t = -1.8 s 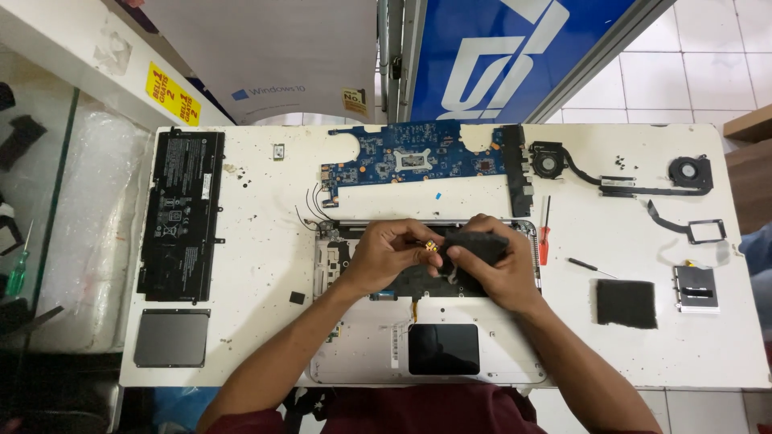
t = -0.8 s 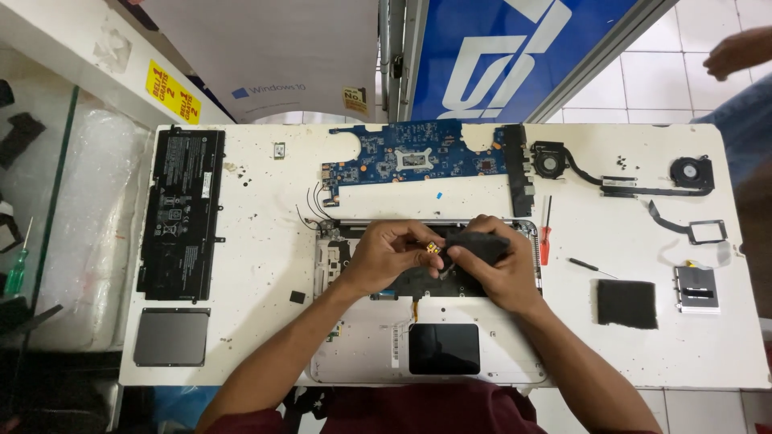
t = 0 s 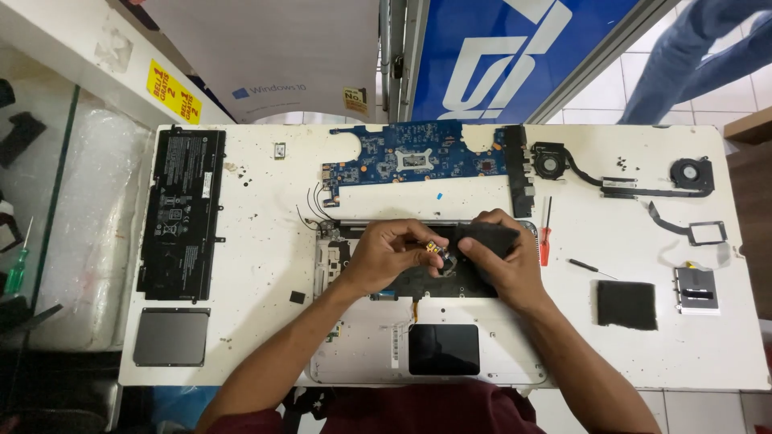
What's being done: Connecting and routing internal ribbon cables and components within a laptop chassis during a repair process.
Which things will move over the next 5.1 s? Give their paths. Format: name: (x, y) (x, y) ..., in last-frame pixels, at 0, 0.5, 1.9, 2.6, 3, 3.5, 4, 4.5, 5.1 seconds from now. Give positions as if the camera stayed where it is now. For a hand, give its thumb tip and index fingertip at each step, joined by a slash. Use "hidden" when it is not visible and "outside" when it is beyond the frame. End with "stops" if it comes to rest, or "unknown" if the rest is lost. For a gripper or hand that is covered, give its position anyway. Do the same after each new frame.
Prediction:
right hand: (461, 242)/(473, 240) (451, 250)/(462, 248) (464, 241)/(472, 240) (453, 252)/(467, 253) (451, 257)/(463, 255) (463, 248)/(473, 247) (450, 261)/(464, 256) (451, 252)/(461, 249) (457, 241)/(464, 241)

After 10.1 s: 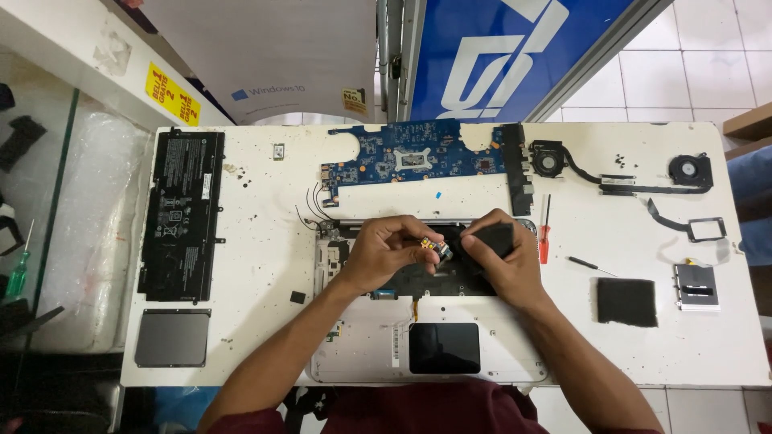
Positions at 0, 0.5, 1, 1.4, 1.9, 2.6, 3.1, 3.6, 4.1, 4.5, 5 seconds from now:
right hand: (464, 240)/(465, 238) (453, 253)/(454, 245) (461, 245)/(461, 241) (463, 245)/(463, 241) (450, 251)/(450, 244) (451, 251)/(450, 244) (462, 247)/(461, 245) (451, 254)/(451, 247) (461, 250)/(461, 247) (456, 255)/(458, 250) (454, 253)/(462, 235)

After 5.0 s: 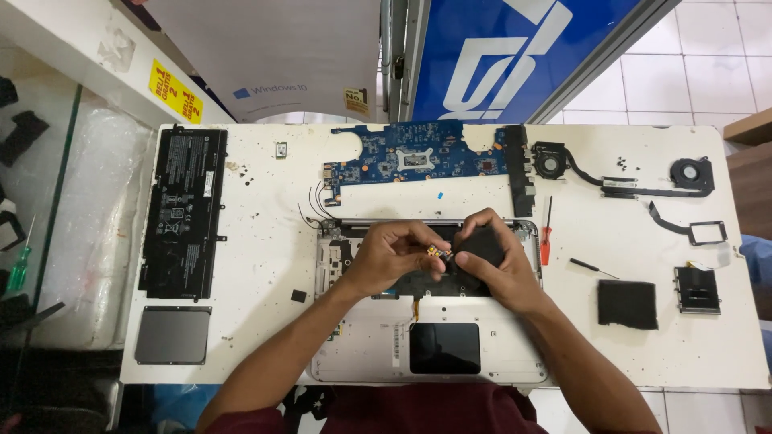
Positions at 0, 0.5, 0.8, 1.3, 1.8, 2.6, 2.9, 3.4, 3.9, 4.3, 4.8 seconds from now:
black foam sponge: (481, 247) (490, 245) (490, 245) (484, 250) (486, 248) (489, 249) (488, 248) (483, 250) (486, 248) (483, 251) (499, 241)
right hand: (456, 253)/(464, 235) (463, 247)/(471, 237) (462, 246)/(471, 238) (456, 253)/(463, 246) (454, 255)/(461, 247) (459, 253)/(467, 248) (461, 251)/(466, 245) (455, 257)/(460, 248) (456, 254)/(462, 245) (451, 256)/(458, 246) (473, 240)/(477, 234)

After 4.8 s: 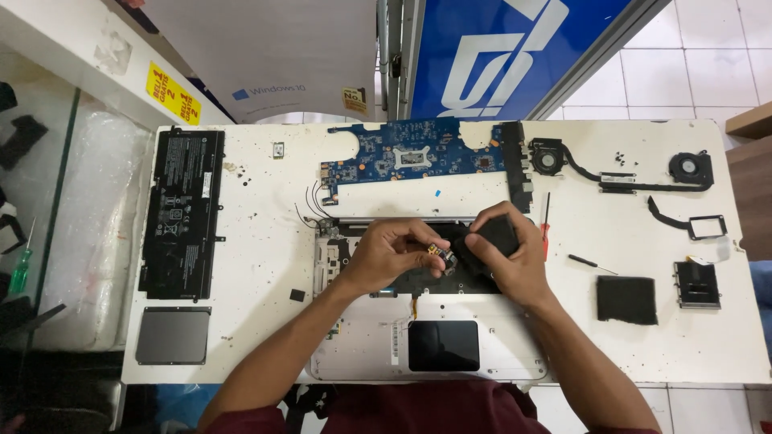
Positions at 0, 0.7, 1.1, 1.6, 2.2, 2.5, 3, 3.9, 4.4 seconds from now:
black foam sponge: (495, 237) (489, 238) (482, 245) (484, 239) (476, 244) (479, 240) (488, 231) (472, 251) (474, 249)
left hand: (440, 266)/(446, 247) (442, 266)/(444, 247) (441, 264)/(441, 244) (439, 258)/(437, 234) (441, 259)/(438, 239) (444, 271)/(442, 237) (442, 262)/(442, 224) (439, 261)/(437, 229) (440, 263)/(436, 234)
right hand: (468, 237)/(473, 230) (459, 243)/(465, 233) (450, 253)/(456, 241) (456, 242)/(461, 230) (446, 247)/(452, 235) (449, 242)/(452, 231) (467, 226)/(474, 216) (447, 245)/(445, 243) (459, 242)/(454, 241)

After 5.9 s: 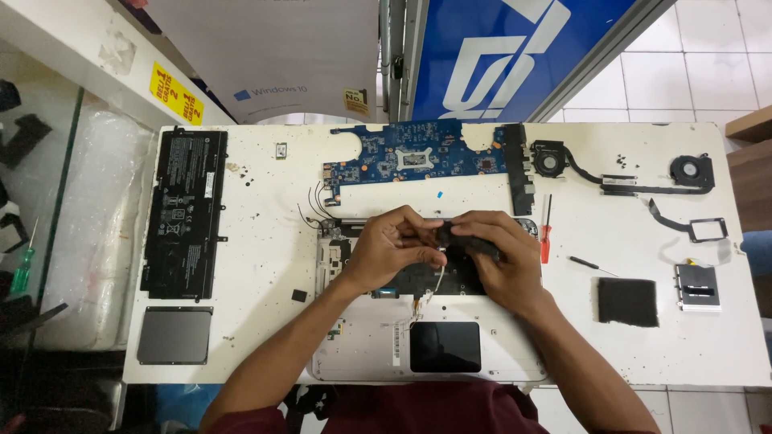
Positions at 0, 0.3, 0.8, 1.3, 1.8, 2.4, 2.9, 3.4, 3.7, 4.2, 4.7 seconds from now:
black foam sponge: (472, 244) (479, 244) (473, 253) (476, 249) (476, 256) (480, 248) (474, 259) (478, 248) stops
right hand: (463, 234)/(454, 231) (464, 234)/(459, 229) (457, 247)/(453, 242) (462, 240)/(456, 236) (462, 247)/(454, 247) (468, 241)/(459, 238) (458, 250)/(449, 248) (464, 240)/(460, 235) (471, 236)/(463, 232) stops

